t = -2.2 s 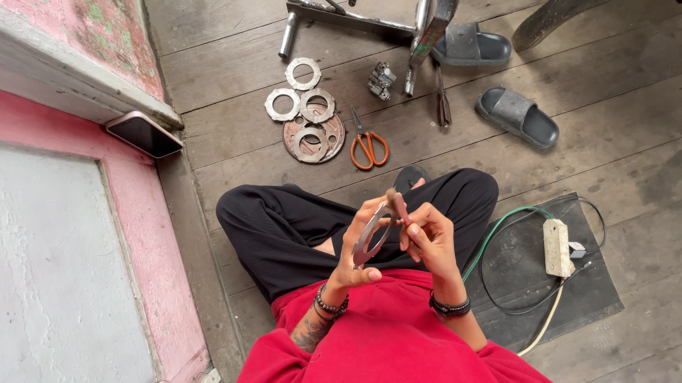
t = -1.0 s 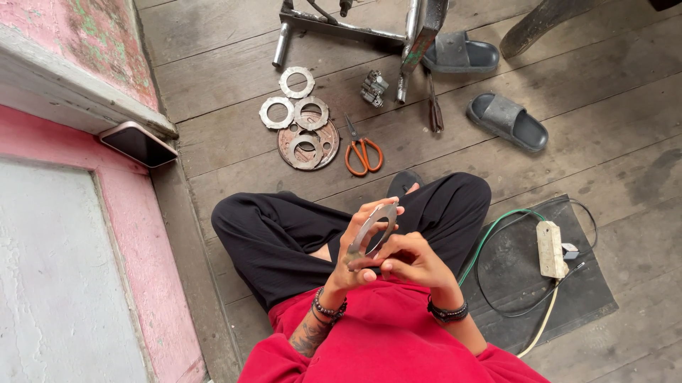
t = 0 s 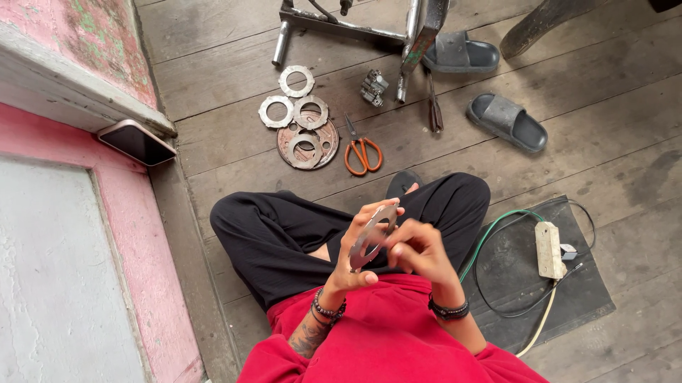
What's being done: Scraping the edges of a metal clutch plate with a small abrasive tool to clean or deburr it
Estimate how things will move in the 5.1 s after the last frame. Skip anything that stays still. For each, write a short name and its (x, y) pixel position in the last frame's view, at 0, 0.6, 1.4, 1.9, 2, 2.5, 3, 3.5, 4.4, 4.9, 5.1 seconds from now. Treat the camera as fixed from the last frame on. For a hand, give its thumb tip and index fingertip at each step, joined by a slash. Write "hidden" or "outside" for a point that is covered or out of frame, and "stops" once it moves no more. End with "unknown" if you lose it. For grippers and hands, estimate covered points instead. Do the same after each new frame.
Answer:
metal ring clutch plate: (373, 235) (374, 237) (373, 240) (375, 240) (373, 240) (372, 240) (372, 238) (369, 241) (363, 236) stops
small red-handled wire brush: (390, 244) (397, 232) (402, 225) (378, 260) (386, 246) (395, 232) (386, 251) (396, 229) (380, 242) (373, 253) (375, 251)
left hand: (376, 285)/(389, 212) (376, 287)/(390, 211) (371, 285)/(390, 211) (371, 285)/(391, 214) (370, 287)/(390, 216) (373, 286)/(389, 212) (370, 287)/(390, 223) (372, 286)/(386, 212) (367, 283)/(378, 209) (368, 281)/(376, 202) (370, 283)/(381, 209)
right hand: (396, 248)/(389, 246) (405, 238)/(398, 233) (410, 234)/(397, 236) (385, 261)/(379, 265) (398, 250)/(387, 252) (403, 241)/(393, 243) (390, 253)/(381, 256) (405, 236)/(393, 239) (384, 243)/(373, 262) (369, 259)/(356, 285) (371, 261)/(365, 293)

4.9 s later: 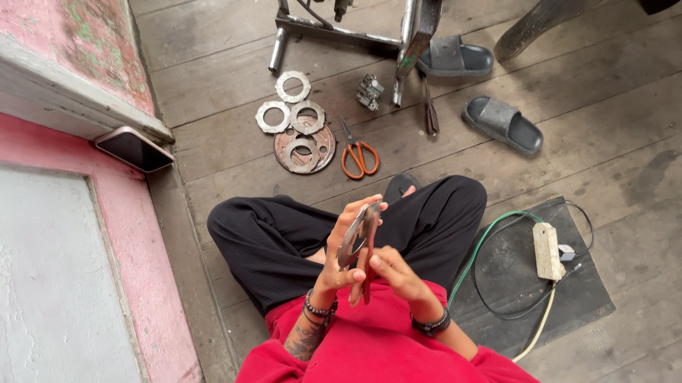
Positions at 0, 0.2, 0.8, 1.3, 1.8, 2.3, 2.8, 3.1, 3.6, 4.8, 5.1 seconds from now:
metal ring clutch plate: (355, 237) (359, 236) (358, 237) (352, 236) (355, 238) (355, 237) (359, 238) (353, 236) (351, 236) (346, 212) (363, 209)
small red-handled wire brush: (370, 255) (372, 253) (375, 247) (366, 257) (378, 242) (371, 255) (381, 243) (368, 249) (364, 252) (392, 210) (421, 182)
left hand: (364, 282)/(371, 204) (367, 284)/(377, 210) (364, 284)/(375, 210) (356, 279)/(366, 206) (360, 283)/(371, 210) (361, 282)/(372, 208) (361, 284)/(372, 210) (357, 279)/(369, 208) (359, 278)/(368, 209) (294, 217)/(356, 194) (323, 201)/(378, 183)
right hand: (366, 261)/(353, 288) (367, 262)/(362, 295) (377, 248)/(364, 282) (366, 261)/(356, 292) (381, 243)/(369, 274) (370, 259)/(359, 292) (381, 244)/(366, 276) (365, 252)/(359, 287) (362, 261)/(353, 296) (409, 228)/(394, 224) (436, 178)/(418, 181)

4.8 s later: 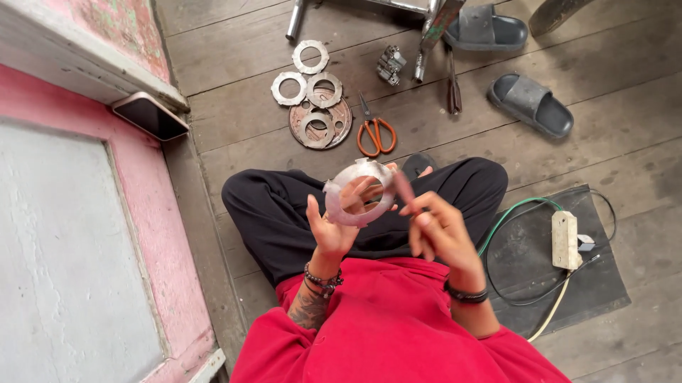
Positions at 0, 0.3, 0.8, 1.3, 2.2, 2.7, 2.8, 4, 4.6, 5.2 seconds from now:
metal ring clutch plate: (360, 194) (378, 191) (385, 213) (381, 204) (387, 214) (394, 209) (393, 209) (383, 198) (394, 211) (318, 202)
small red-handled wire brush: (407, 195) (441, 167) (425, 190) (409, 182) (416, 182) (407, 196) (405, 198) (397, 217) (406, 206) (344, 201)
left hand: (308, 195)/(371, 176) (338, 180)/(395, 166) (351, 234)/(408, 181) (359, 240)/(393, 160) (371, 258)/(397, 172) (384, 251)/(403, 173) (385, 251)/(403, 172) (397, 245)/(383, 169) (405, 257)/(398, 178) (323, 248)/(317, 168)
right hand: (423, 214)/(408, 209) (457, 163)/(438, 166) (408, 196)/(420, 186) (424, 181)/(418, 174) (418, 181)/(418, 172) (409, 195)/(412, 185) (408, 196)/(411, 185) (391, 202)/(395, 172) (406, 188)/(414, 156) (340, 187)/(340, 157)

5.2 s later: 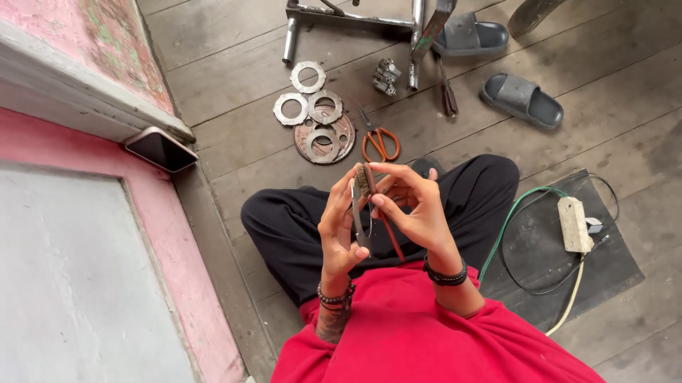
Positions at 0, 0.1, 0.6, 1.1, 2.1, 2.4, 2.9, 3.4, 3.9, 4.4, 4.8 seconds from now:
metal ring clutch plate: (362, 211) (350, 214) (354, 215) (391, 214) (404, 206) (394, 208) (383, 197) (393, 202) (388, 201) (396, 209) (349, 199)
small red-handled wire brush: (380, 209) (370, 205) (377, 183) (410, 186) (422, 177) (418, 179) (397, 193) (407, 184) (395, 202) (413, 179) (408, 194)
left hand: (373, 255)/(357, 179) (357, 257)/(347, 180) (343, 251)/(363, 181) (386, 245)/(399, 177) (400, 236)/(410, 175) (382, 247)/(403, 177) (373, 226)/(396, 170) (399, 230)/(396, 167) (393, 226)/(391, 168) (393, 247)/(401, 177) (316, 206)/(348, 211)
right hand: (375, 195)/(373, 167) (366, 200)/(360, 174) (369, 189)/(359, 185) (400, 201)/(395, 196) (418, 183)/(408, 173) (415, 182)/(407, 169) (391, 197)/(382, 188) (405, 189)/(393, 179) (394, 209)/(387, 197) (412, 183)/(406, 167) (384, 199)/(389, 176)

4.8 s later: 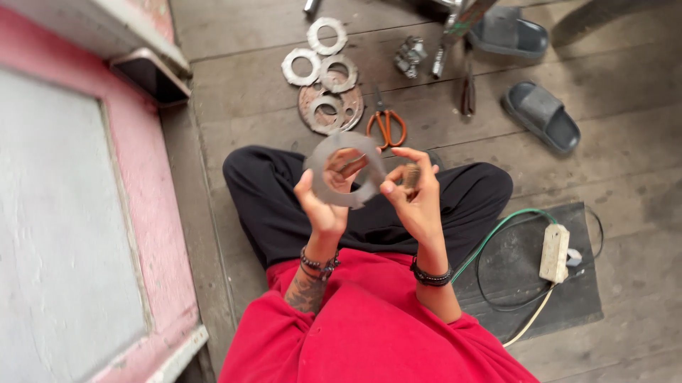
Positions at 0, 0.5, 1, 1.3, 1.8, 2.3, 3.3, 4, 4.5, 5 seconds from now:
metal ring clutch plate: (346, 170) (390, 157) (394, 183) (392, 177) (355, 165) (359, 164) (379, 170) (363, 163) (366, 168) (370, 176)
small red-handled wire brush: (410, 181) (424, 184) (429, 195) (444, 176) (351, 253) (382, 177) (386, 176) (399, 195) (402, 201) (406, 201)
left hand: (308, 169)/(342, 183) (210, 77)/(172, 63) (390, 253)/(420, 139) (390, 243)/(407, 137) (360, 219)/(370, 136) (364, 214)/(358, 141) (385, 225)/(383, 132) (385, 214)/(350, 115) (389, 218)/(353, 124) (389, 228)/(361, 131)
right hand: (384, 180)/(395, 156) (406, 174)/(400, 161) (407, 186)/(403, 169) (417, 189)/(447, 152) (334, 265)/(332, 262) (381, 190)/(375, 177) (390, 173)/(389, 173) (401, 194)/(399, 186) (400, 198)/(396, 195) (403, 202)/(404, 197)

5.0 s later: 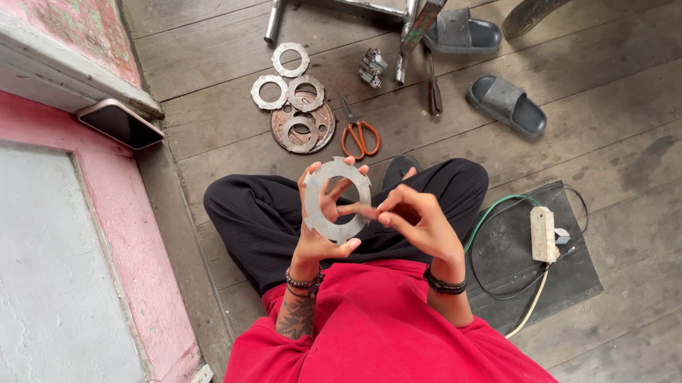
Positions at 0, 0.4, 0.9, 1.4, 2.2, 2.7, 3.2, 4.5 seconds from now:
metal ring clutch plate: (338, 200) (341, 203) (346, 204) (360, 206) (363, 204) (369, 214) (376, 212) (370, 213)
small red-handled wire brush: (382, 216) (384, 203) (383, 213) (405, 184) (403, 175) (400, 171) (401, 172) (392, 188)
left hand: (367, 245)/(322, 160) (367, 247)/(327, 162) (362, 253)/(335, 160) (363, 256)/(353, 165) (377, 263)/(345, 162) (376, 276)/(350, 181) (382, 276)/(377, 173) (331, 244)/(395, 174)
right hand: (379, 218)/(379, 212) (387, 203)/(384, 201) (381, 216)/(383, 209) (401, 183)/(407, 176) (398, 177)/(403, 165) (380, 176)/(378, 163) (379, 191)/(381, 178) (369, 204)/(367, 194)

